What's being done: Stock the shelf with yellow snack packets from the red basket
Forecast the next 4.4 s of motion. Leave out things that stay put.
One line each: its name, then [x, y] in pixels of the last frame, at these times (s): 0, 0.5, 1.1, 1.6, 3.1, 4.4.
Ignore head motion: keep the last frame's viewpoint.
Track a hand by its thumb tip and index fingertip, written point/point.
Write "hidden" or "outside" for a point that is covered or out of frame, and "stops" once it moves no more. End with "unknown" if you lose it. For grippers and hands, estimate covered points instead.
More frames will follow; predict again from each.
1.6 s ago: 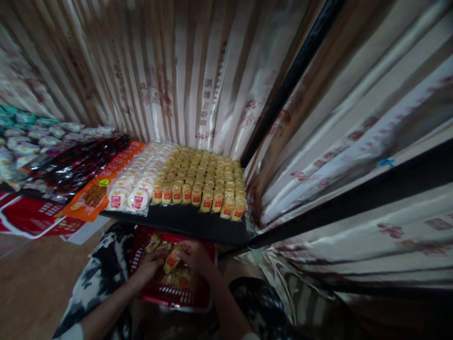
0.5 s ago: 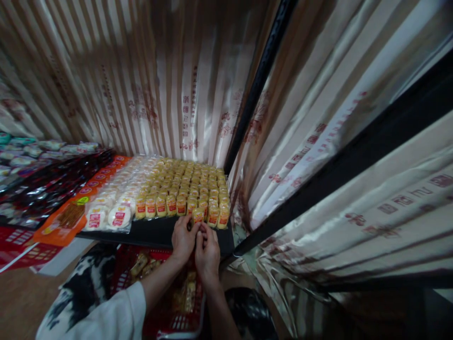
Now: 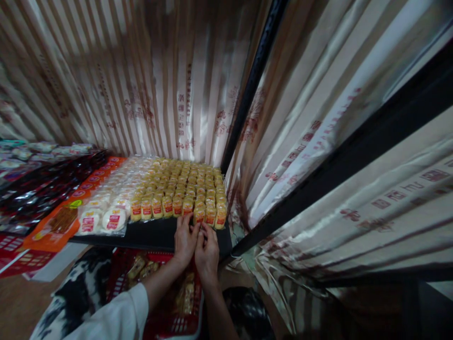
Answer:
left hand: [196, 223]/[194, 216] [194, 228]/[199, 221] [193, 233]/[199, 221] [166, 259]/[172, 260] [162, 295]/[167, 286] [137, 278]/[138, 264]
right hand: [202, 233]/[201, 224] [204, 232]/[201, 223] [203, 233]/[205, 219] [171, 253]/[167, 252] [163, 291]/[160, 275] [155, 291]/[148, 264]

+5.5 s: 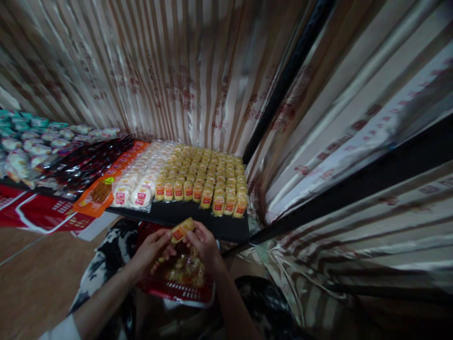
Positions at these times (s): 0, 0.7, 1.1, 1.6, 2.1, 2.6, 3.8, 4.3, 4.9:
yellow snack packet with red label: [182, 230] [200, 211] [195, 199] [206, 204] stops
left hand: [174, 233]/[176, 238] [201, 217]/[197, 211] [195, 205]/[190, 200] [205, 211]/[202, 205] [207, 210]/[204, 209] [196, 217]/[197, 214] unknown
right hand: [187, 232]/[186, 226] [212, 219]/[211, 212] [214, 219]/[213, 212] [215, 217]/[215, 209] [215, 216]/[216, 208] [207, 226]/[202, 224] unknown

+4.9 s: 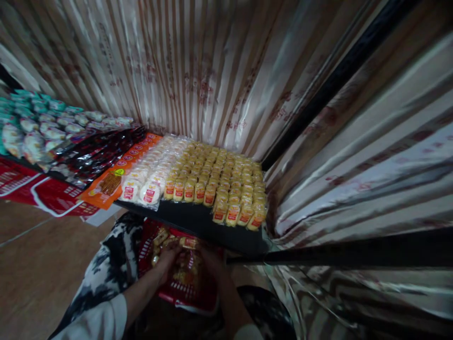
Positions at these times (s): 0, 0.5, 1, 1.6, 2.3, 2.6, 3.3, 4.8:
yellow snack packet with red label: [188, 243] [175, 262] [186, 238] [207, 204] stops
left hand: [184, 244]/[182, 244] [174, 266]/[169, 259] [182, 248]/[186, 239] [204, 209]/[202, 205] [206, 208]/[202, 215] [206, 208]/[202, 217] [204, 211]/[204, 218] [167, 237]/[165, 236]
right hand: [195, 245]/[192, 245] [181, 266]/[179, 250] [188, 241]/[192, 225] [222, 225]/[221, 217] [220, 225]/[219, 216] [218, 227]/[218, 216] [219, 234]/[218, 225] [173, 247]/[173, 247]

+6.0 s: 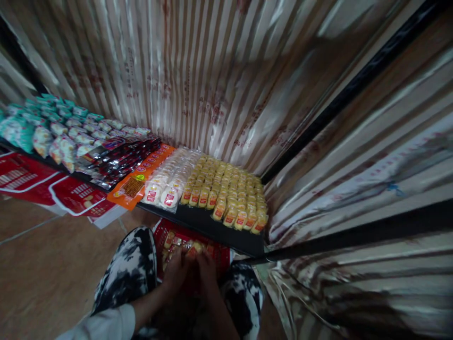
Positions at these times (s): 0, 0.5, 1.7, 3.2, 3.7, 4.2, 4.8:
yellow snack packet with red label: [193, 251] [201, 251] [209, 205] [209, 205] [209, 205] [209, 205] [214, 206]
left hand: [186, 256]/[189, 252] [195, 256]/[198, 249] [206, 207]/[213, 200] unknown
right hand: [197, 251]/[196, 250] [208, 251]/[205, 245] [215, 223]/[213, 214] [207, 256]/[203, 253] [204, 254]/[201, 252] [211, 237]/[208, 232] [221, 221]/[217, 214]

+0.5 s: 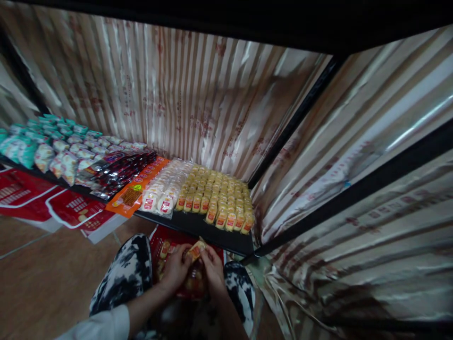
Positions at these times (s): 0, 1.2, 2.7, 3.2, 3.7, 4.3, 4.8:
yellow snack packet with red label: [195, 251] [202, 208] [202, 209] [202, 209] [202, 209] [207, 210] [207, 208]
left hand: [190, 255]/[193, 249] [198, 210]/[204, 203] unknown
right hand: [201, 248]/[199, 245] [207, 224]/[205, 216] [201, 251]/[197, 251] [198, 251]/[195, 251] [204, 236]/[202, 233] [212, 222]/[209, 216] [212, 222]/[209, 216]

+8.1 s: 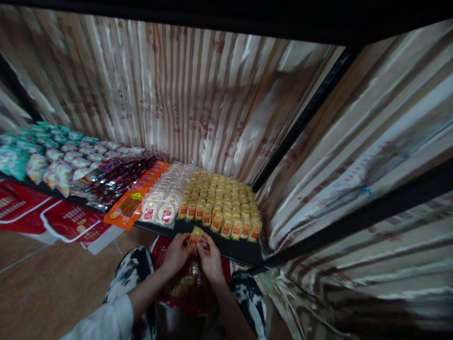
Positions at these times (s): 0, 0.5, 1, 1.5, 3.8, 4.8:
yellow snack packet with red label: [195, 237] [196, 221] [199, 217] stops
yellow snack packet with red label: hidden hidden hidden hidden [184, 271] [185, 222]
left hand: [192, 244]/[193, 236] [194, 225]/[193, 221] [198, 221]/[195, 221] [197, 220]/[196, 223] [184, 269]/[185, 271] [185, 222]/[182, 217]
right hand: [198, 243]/[199, 233] [203, 228]/[203, 217] [205, 231]/[204, 220] [207, 236]/[202, 229] [191, 262]/[190, 263] [198, 238]/[194, 228]

